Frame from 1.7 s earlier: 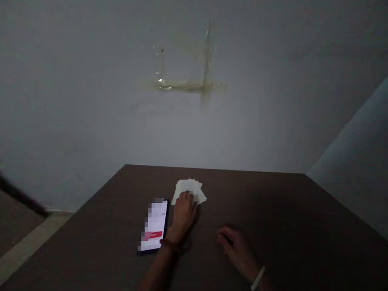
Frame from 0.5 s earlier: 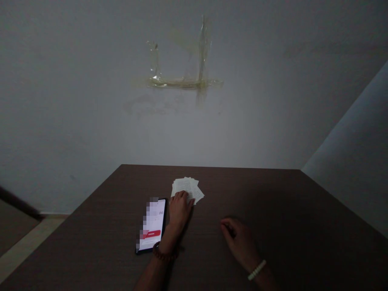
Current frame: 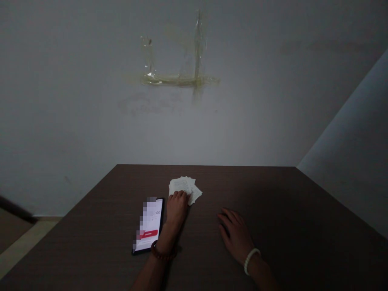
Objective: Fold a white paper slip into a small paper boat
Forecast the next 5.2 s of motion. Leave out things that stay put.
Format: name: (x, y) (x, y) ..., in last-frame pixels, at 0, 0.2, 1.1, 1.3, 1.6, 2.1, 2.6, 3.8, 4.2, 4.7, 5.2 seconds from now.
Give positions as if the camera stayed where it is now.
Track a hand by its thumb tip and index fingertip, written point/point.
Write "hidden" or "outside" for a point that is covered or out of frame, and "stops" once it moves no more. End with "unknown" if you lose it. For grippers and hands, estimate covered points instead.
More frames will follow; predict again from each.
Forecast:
white printed paper slip: (180, 188) (180, 188) (216, 221) (215, 223) (213, 225) (207, 220) (207, 220) (208, 229) (212, 220) (209, 217) (207, 223)
left hand: (187, 197)/(187, 198) (185, 198)/(186, 199) (213, 242)/(216, 235) (202, 225)/(201, 214) (204, 221)/(204, 222) (199, 218)/(198, 221) (197, 218)/(197, 219) (199, 220)/(202, 218) (203, 232)/(206, 230) (203, 230)/(203, 222) (201, 228)/(202, 221)
right hand: (223, 226)/(217, 216) (222, 225)/(217, 216) (217, 220)/(214, 216) (217, 221)/(213, 217) (216, 223)/(211, 217) (214, 218)/(213, 218) (216, 219)/(216, 220) (216, 222)/(216, 225) (219, 218)/(221, 221) (220, 223)/(218, 216) (217, 234)/(209, 224)

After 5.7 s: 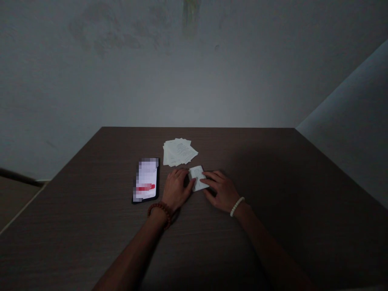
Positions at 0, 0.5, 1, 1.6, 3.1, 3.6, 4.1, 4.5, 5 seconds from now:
white printed paper slip: (198, 178) (198, 179) (203, 184) (204, 183) (206, 187) (206, 189) stops
left hand: (193, 180)/(191, 175) (197, 185)/(195, 176) (200, 190)/(199, 177) (198, 181)/(198, 181) stops
right hand: (206, 191)/(199, 181) (206, 183)/(202, 175) (205, 183)/(208, 170) (206, 181)/(210, 168) (207, 179)/(209, 171) (206, 180)/(208, 172) stops

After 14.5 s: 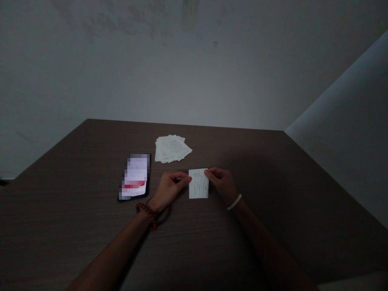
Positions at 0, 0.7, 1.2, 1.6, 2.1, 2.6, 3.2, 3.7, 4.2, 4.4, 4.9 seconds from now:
white printed paper slip: (198, 184) (198, 177) (197, 174) (198, 174) (199, 174) (196, 171) (197, 170) (195, 169) (194, 173) (193, 175) (197, 181)
left hand: (192, 178)/(193, 182) (193, 179)/(193, 182) (190, 176)/(190, 179) (192, 179)/(192, 182) (192, 178)/(192, 182) (191, 177)/(190, 180) (192, 177)/(191, 182) (191, 177)/(191, 182) (189, 174)/(188, 177) (188, 173)/(187, 175) (191, 177)/(189, 181)
right hand: (205, 172)/(203, 176) (204, 173)/(204, 176) (203, 175)/(202, 176) (205, 174)/(204, 175) (205, 174)/(203, 177) (203, 176)/(202, 178) (204, 175)/(203, 179) (203, 176)/(201, 178) (200, 180)/(201, 184) (200, 182)/(201, 187) (201, 178)/(202, 183)

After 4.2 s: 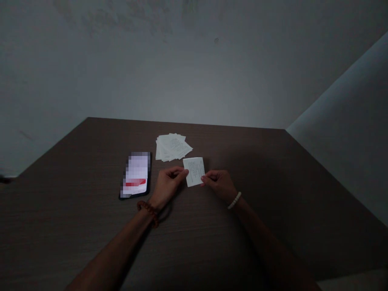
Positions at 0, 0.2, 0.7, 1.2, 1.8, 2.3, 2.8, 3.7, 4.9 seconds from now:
white printed paper slip: (194, 171) (194, 173) (197, 179) (197, 185) (200, 186) (199, 186) (195, 188) stops
left hand: (189, 172)/(189, 175) (188, 171)/(187, 173) (191, 175)/(189, 179) (190, 173)/(189, 175) (192, 175)/(192, 175) (192, 175)/(193, 176) (189, 177)/(190, 177) (189, 186)/(190, 178) (189, 197)/(191, 175)
right hand: (200, 178)/(201, 182) (200, 180)/(201, 185) (201, 176)/(202, 181) (201, 175)/(200, 178) (204, 172)/(203, 175) (204, 172)/(204, 176) (202, 177)/(202, 178) (202, 179)/(200, 177) (203, 195)/(200, 176)

